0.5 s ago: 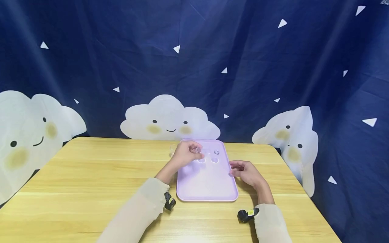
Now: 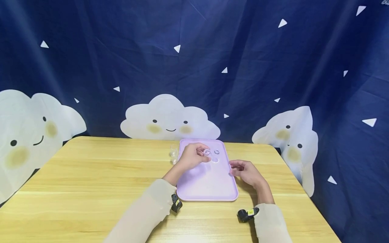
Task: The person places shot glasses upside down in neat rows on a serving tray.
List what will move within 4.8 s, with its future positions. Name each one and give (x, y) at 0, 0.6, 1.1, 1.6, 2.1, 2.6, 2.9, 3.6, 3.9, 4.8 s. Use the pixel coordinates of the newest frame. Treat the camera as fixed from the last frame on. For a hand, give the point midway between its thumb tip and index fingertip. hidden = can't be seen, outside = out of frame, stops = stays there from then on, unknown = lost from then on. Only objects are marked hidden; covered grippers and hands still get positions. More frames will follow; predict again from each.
clear shot glass: (207, 155) (214, 161) (217, 165) (218, 168) stops
left hand: (209, 156) (218, 161) (219, 166) (219, 168) (220, 167) (211, 157) (201, 151) (176, 146) (172, 149) (172, 157)

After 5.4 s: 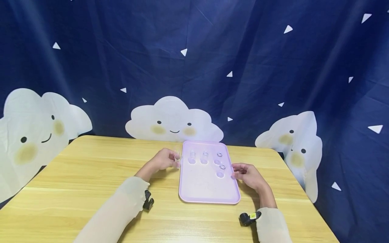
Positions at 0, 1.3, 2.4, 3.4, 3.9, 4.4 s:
clear shot glass: (179, 161) (184, 157) (194, 159) (203, 162) (205, 164) (205, 167)
left hand: (178, 165) (186, 160) (196, 162) (203, 164) (206, 165) (207, 167)

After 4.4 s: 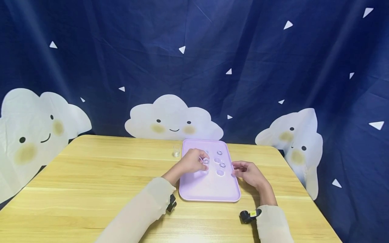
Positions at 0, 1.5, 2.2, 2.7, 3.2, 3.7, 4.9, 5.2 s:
left hand: (207, 166) (207, 166) (189, 155) (177, 148) stops

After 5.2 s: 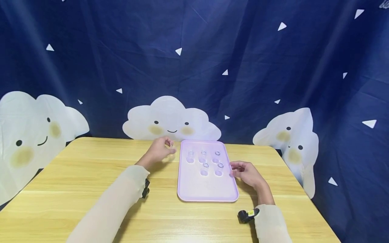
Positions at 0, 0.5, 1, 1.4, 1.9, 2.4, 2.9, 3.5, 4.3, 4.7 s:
clear shot glass: (172, 146) (173, 148) (178, 154) (181, 158) (184, 162) (182, 166) (185, 168) (189, 169) stops
left hand: (172, 149) (174, 152) (179, 157) (182, 161) (182, 166) (183, 167) (185, 168) (189, 168) stops

